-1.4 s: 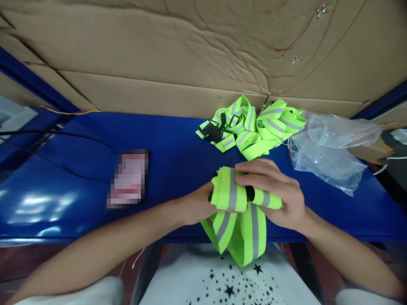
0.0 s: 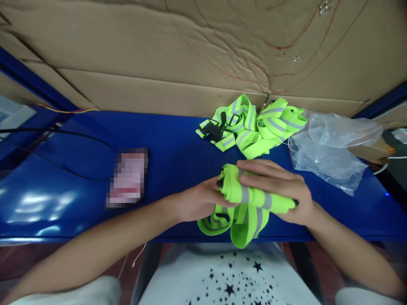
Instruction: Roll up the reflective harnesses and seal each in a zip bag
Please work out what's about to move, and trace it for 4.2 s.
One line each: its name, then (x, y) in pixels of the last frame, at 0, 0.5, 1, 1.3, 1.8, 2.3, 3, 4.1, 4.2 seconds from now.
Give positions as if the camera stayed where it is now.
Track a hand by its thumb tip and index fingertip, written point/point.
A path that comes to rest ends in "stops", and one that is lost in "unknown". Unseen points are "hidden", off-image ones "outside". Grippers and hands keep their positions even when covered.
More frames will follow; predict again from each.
neon green reflective harness: (245, 199) (234, 197) (236, 187) (234, 192) (238, 183) (241, 200) (237, 200) (216, 160) (214, 162)
right hand: (255, 204)/(241, 180) (246, 193)/(227, 193) (249, 183)/(242, 156) (250, 183)/(231, 168) (240, 189)/(237, 156) (249, 192)/(244, 175) (256, 191)/(237, 192) (246, 182)/(240, 170) (244, 185)/(239, 163)

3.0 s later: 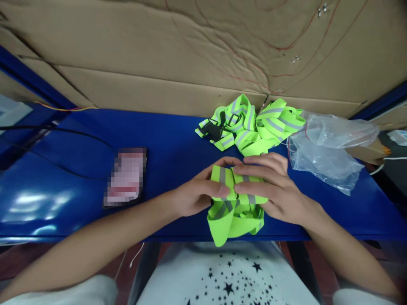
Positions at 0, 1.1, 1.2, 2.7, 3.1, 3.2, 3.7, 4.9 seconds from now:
neon green reflective harness: (235, 199) (215, 159) (212, 161) (214, 159) (199, 149) (212, 160) (216, 163) (219, 157)
left hand: (231, 193)/(240, 166) (202, 146)/(208, 129) (204, 148)/(211, 131) (194, 134)/(203, 138) (188, 127)/(194, 132) (202, 138)/(204, 140) (204, 140)/(203, 135) (205, 140)/(206, 132)
right hand: (254, 190)/(235, 191) (244, 181)/(239, 169) (242, 184)/(237, 162) (246, 182)/(257, 190) (237, 184)/(230, 186) (233, 192)/(230, 195) (236, 191)/(243, 193) (253, 164)/(261, 183)

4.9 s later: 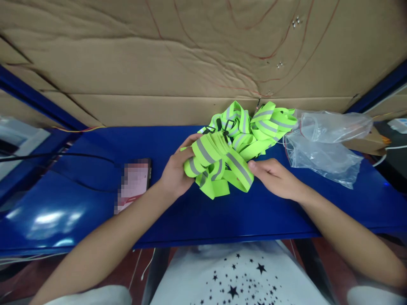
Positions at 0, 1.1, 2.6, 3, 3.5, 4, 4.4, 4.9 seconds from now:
neon green reflective harness: (216, 161) (228, 180) (220, 176) (218, 179) (213, 169) (215, 166) (215, 166) (211, 159)
left hand: (202, 147)/(202, 139) (228, 177)/(230, 149) (215, 161)/(213, 143) (214, 161)/(216, 140) (211, 155)/(201, 140) (218, 157)/(206, 145) (218, 157)/(208, 146) (206, 147)/(197, 138)
right hand: (247, 164)/(259, 182) (233, 189)/(223, 185) (235, 191)/(226, 181) (232, 187)/(239, 207) (245, 170)/(246, 158) (223, 191)/(227, 190) (228, 189)/(228, 185) (234, 179)/(233, 181)

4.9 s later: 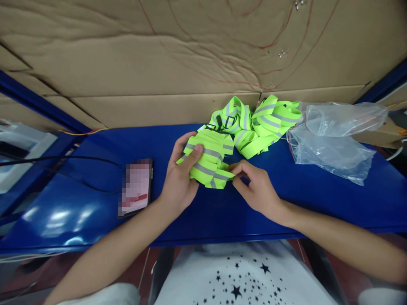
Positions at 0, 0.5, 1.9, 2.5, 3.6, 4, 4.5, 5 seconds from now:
neon green reflective harness: (210, 158) (210, 158) (213, 160) (216, 165) (223, 187) (239, 187) (239, 181) (234, 170)
left hand: (204, 146)/(195, 137) (200, 142)/(199, 135) (200, 141)/(198, 133) (207, 147)/(207, 137) (223, 177)/(218, 158) (241, 199)/(252, 193) (233, 205)/(257, 173) (229, 164)/(225, 148)
right hand: (235, 178)/(234, 180) (225, 181)/(227, 178) (238, 188)/(233, 190) (240, 183)/(238, 173) (227, 216)/(217, 203) (227, 201)/(225, 192) (237, 173)/(232, 174) (241, 175)/(230, 161)

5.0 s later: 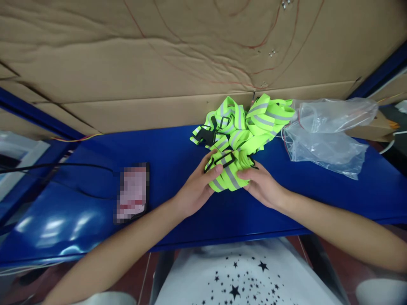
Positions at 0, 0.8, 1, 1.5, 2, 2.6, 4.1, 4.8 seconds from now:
neon green reflective harness: (229, 170) (217, 165) (221, 166) (220, 170) (216, 165) (214, 162) (224, 167) (224, 188)
clear plastic zip bag: (336, 114) (336, 114) (336, 114) (347, 88) (267, 139) (253, 140) (241, 155) (245, 177)
left hand: (223, 164)/(220, 148) (227, 180)/(225, 157) (228, 177)/(226, 153) (231, 183)/(228, 161) (229, 173)/(226, 154) (225, 167)/(221, 152) (216, 176)/(226, 163) (226, 205)/(230, 169)
right hand: (236, 174)/(225, 162) (234, 181)/(225, 147) (249, 170)/(230, 140) (340, 103)/(338, 101) (247, 160)/(246, 162) (242, 161)/(243, 159) (240, 171)/(244, 179) (230, 198)/(222, 186)

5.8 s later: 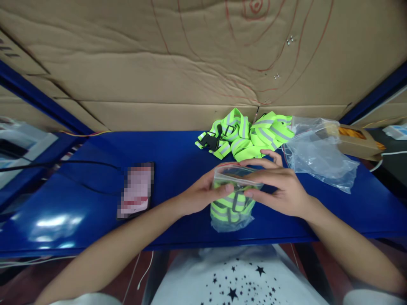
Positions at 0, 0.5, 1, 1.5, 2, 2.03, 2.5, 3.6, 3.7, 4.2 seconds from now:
neon green reflective harness: (231, 203) (215, 212) (216, 210) (213, 201) (212, 203) (213, 202) (215, 206) (218, 217) stops
clear plastic zip bag: (233, 198) (217, 203) (222, 202) (216, 194) (214, 193) (215, 193) (217, 195) (221, 207) (221, 208) (222, 211)
left hand: (235, 186)/(242, 168) (232, 172)/(236, 171) (229, 167)/(235, 174) (216, 157)/(222, 165) (209, 156)/(219, 161) (211, 158)/(219, 161) (220, 168)/(224, 167) (225, 181)/(230, 176) (227, 186)/(231, 178) (231, 208)/(239, 185)
right hand: (245, 195)/(240, 187) (236, 210)/(232, 206) (247, 183)/(250, 185) (244, 173)/(240, 170) (243, 174)/(244, 179) (242, 175)/(243, 179) (242, 173)/(246, 178) (244, 187)/(246, 189) (245, 189)/(248, 191) (243, 192)/(247, 195)

